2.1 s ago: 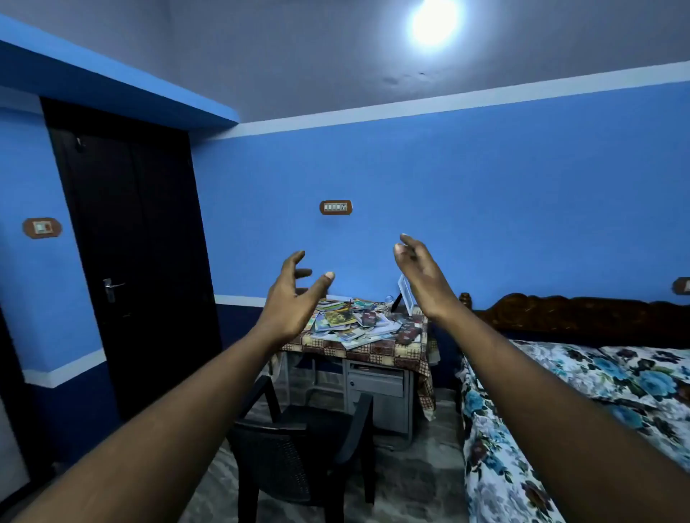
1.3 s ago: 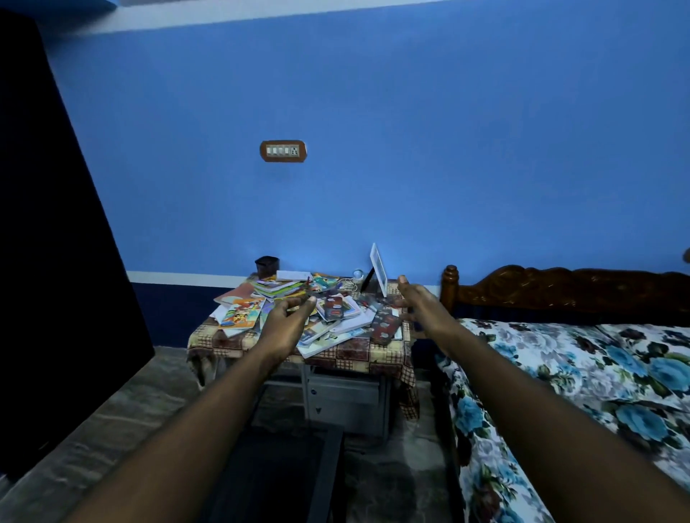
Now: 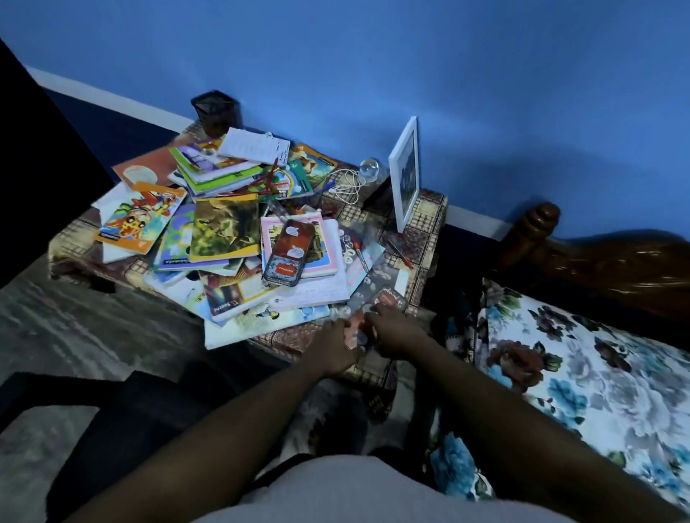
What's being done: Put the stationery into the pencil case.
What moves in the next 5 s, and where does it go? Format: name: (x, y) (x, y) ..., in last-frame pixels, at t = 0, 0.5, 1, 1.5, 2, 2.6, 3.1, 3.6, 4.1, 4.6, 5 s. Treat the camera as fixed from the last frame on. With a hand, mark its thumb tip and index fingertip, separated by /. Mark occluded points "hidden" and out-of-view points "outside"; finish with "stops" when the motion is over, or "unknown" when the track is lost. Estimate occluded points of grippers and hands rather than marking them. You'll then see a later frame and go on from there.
red metal pencil tin: (369, 319) (372, 317) (372, 315) (363, 311) (364, 306) stops
clear plastic set square: hidden (364, 229) (364, 229) (364, 229) (364, 229) (364, 229) (365, 225) (362, 214) (372, 318) (376, 313) (378, 308)
left hand: (365, 351)/(349, 330) (370, 341)/(354, 315) (369, 338)/(355, 316) (368, 327)/(343, 306) (342, 304)/(335, 307) (349, 266)/(337, 279) (354, 267)/(342, 278) (345, 283)/(330, 286) (343, 311)/(326, 306) (351, 321)/(326, 303) (355, 319)/(329, 301)
right hand: (375, 343)/(368, 315) (377, 329)/(369, 311) (388, 335)/(375, 313) (370, 284)/(366, 276) (379, 256)/(379, 258) (371, 246)/(386, 246) (371, 231)/(371, 232) (375, 225)/(371, 226) (377, 314)/(364, 314) (381, 292)/(382, 292) (405, 264)/(402, 260)

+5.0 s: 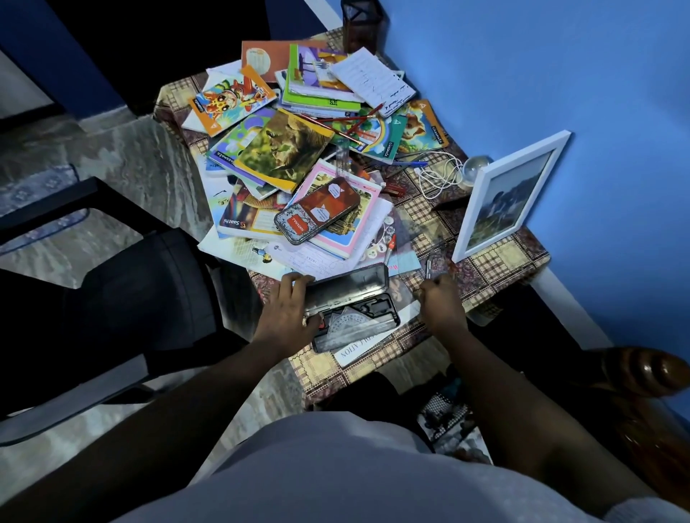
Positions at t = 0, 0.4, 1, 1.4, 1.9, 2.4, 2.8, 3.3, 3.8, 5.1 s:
metal compass with red top: (428, 276) (419, 276) (353, 313) (341, 323) (349, 328) stops
left hand: (317, 318)/(310, 283) (307, 322)/(299, 284) (305, 336)/(298, 340) (314, 332)/(299, 337) (326, 326)/(294, 326) (323, 325)/(294, 324) (323, 327)/(300, 323) (323, 327)/(301, 331) (327, 325)/(301, 328) (315, 318)/(298, 333)
right hand: (428, 300)/(429, 294) (410, 288)/(433, 273) (362, 313)/(365, 299) (355, 319)/(367, 310) (369, 317)/(370, 320) (378, 318)/(380, 316) (380, 325)/(386, 319) (383, 327)/(387, 314) (389, 345)/(377, 319) (387, 269)/(387, 260)

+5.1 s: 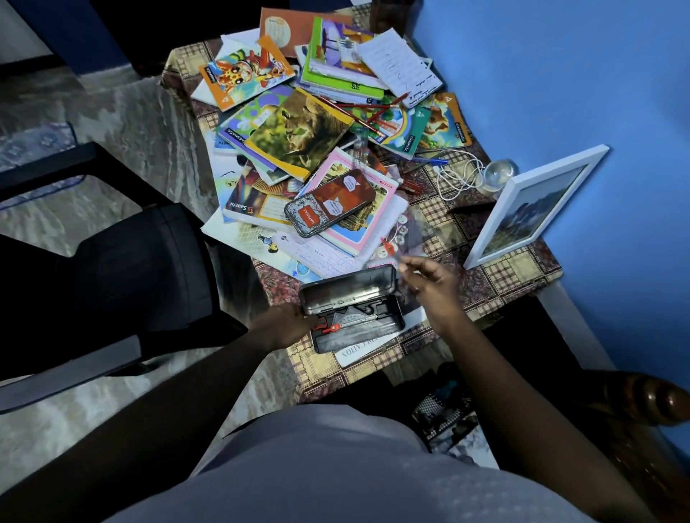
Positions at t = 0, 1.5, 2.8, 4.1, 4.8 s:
red metal pencil tin: (351, 310) (349, 308) (354, 322) (473, 300) (484, 295)
metal compass with red top: (397, 257) (357, 309) hidden hidden hidden
left hand: (320, 316)/(301, 329) (331, 313)/(300, 310) (338, 346)/(343, 302) (398, 296)/(398, 290) (375, 274)/(369, 267)
right hand: (400, 272)/(400, 263) (387, 306)/(385, 305) (369, 342)/(366, 294) (487, 328)/(475, 280) (418, 264)/(420, 257)

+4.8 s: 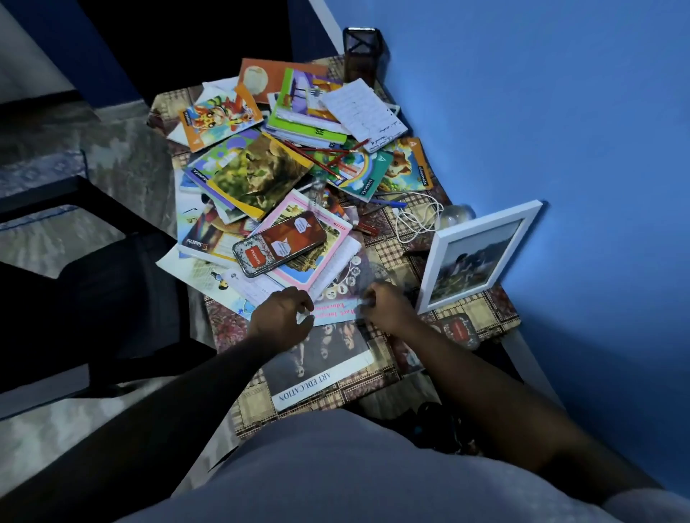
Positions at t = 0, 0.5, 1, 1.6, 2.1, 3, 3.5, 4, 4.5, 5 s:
red metal pencil tin: (280, 243) (284, 241) (302, 318) (287, 371) (286, 377) (291, 384) stops
clear plastic ruler: hidden hidden hidden (355, 309) (355, 309) (364, 298) (355, 310) (285, 356) (282, 362) (287, 366)
left hand: (312, 319)/(308, 310) (285, 270)/(261, 228) (291, 344)/(278, 310) (271, 401)/(260, 358) (267, 420)/(267, 342) (248, 355)/(255, 342) (239, 354)/(245, 348) (244, 364)/(242, 353) (255, 375)/(245, 351) (264, 361)/(248, 344)
right hand: (360, 309)/(365, 302) (332, 292)/(327, 285) (305, 344)/(308, 285) (303, 390)/(303, 359) (302, 413)/(316, 384) (362, 312)/(372, 316) (362, 335)/(363, 334) (326, 356)/(323, 353) (313, 361)/(326, 356) (383, 324)/(394, 311)

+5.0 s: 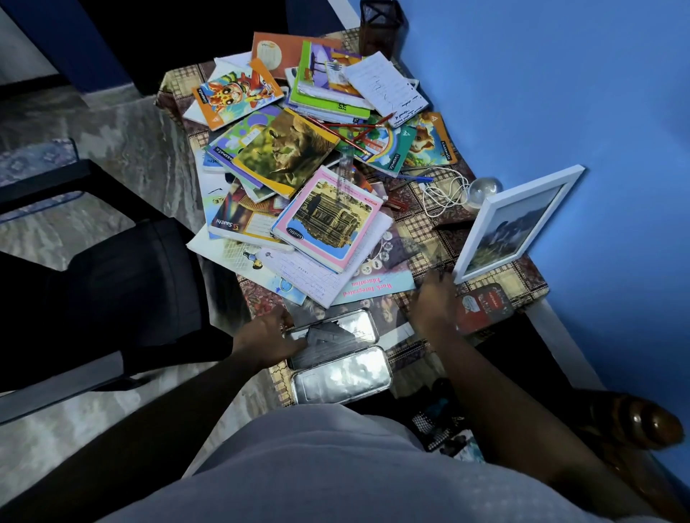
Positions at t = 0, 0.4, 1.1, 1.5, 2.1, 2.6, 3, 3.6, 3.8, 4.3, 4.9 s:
clear plastic set square: (429, 274) (424, 269) (421, 273) (327, 315) (315, 322) (336, 306) (333, 305) (323, 325) (324, 333) (321, 335) (322, 339)
left hand: (310, 336)/(290, 321) (310, 332)/(292, 322) (301, 334)/(292, 324) (294, 335)/(287, 328) (290, 336)/(285, 329) (325, 321)/(330, 323) (311, 321)/(328, 289) (316, 334)/(311, 340) (310, 354)/(304, 364) (291, 343)/(291, 346) (292, 348)/(296, 346)
right hand: (422, 296)/(431, 282) (403, 296)/(435, 271) (421, 284)/(431, 262) (357, 305)/(364, 300) (346, 319)/(342, 312) (350, 298)/(349, 292) (341, 301)/(344, 289) (343, 324)/(350, 302) (349, 328)/(346, 323) (334, 338)/(337, 333) (339, 341)/(337, 333)

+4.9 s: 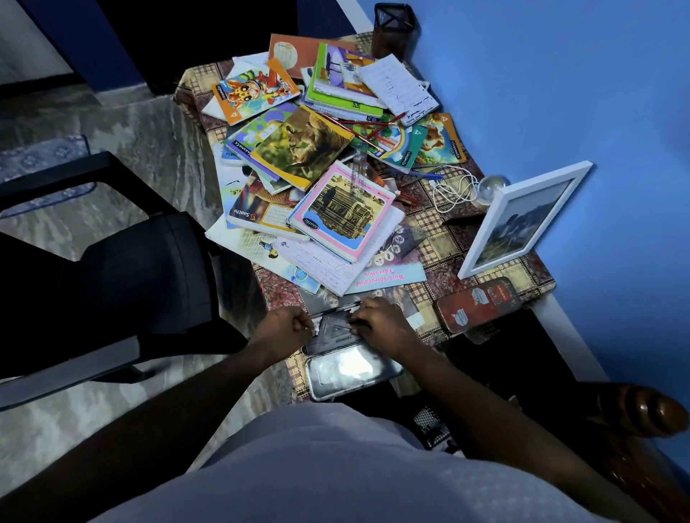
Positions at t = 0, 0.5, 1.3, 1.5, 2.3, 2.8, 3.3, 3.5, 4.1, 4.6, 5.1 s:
clear plastic protractor: hidden hidden hidden hidden hidden (413, 232) (411, 229) (410, 235) (353, 307) (335, 325) (332, 331)
left hand: (307, 333)/(312, 331) (321, 337)/(318, 333) (308, 333)/(307, 332) (307, 335)/(308, 333) (333, 317)/(335, 315) (352, 259)/(352, 259) (352, 252)/(353, 252) (351, 259)/(352, 258) (308, 301)/(308, 300) (305, 335)/(300, 321) (306, 345)/(307, 321)
right hand: (352, 327)/(350, 321) (367, 317)/(359, 311) (363, 319)/(355, 318) (363, 321)/(357, 320) (370, 309)/(372, 306) (412, 259)/(416, 264) (399, 240)/(418, 225) (396, 247)/(418, 237) (367, 306)/(365, 299) (346, 317)/(350, 314) (350, 324)/(348, 319)

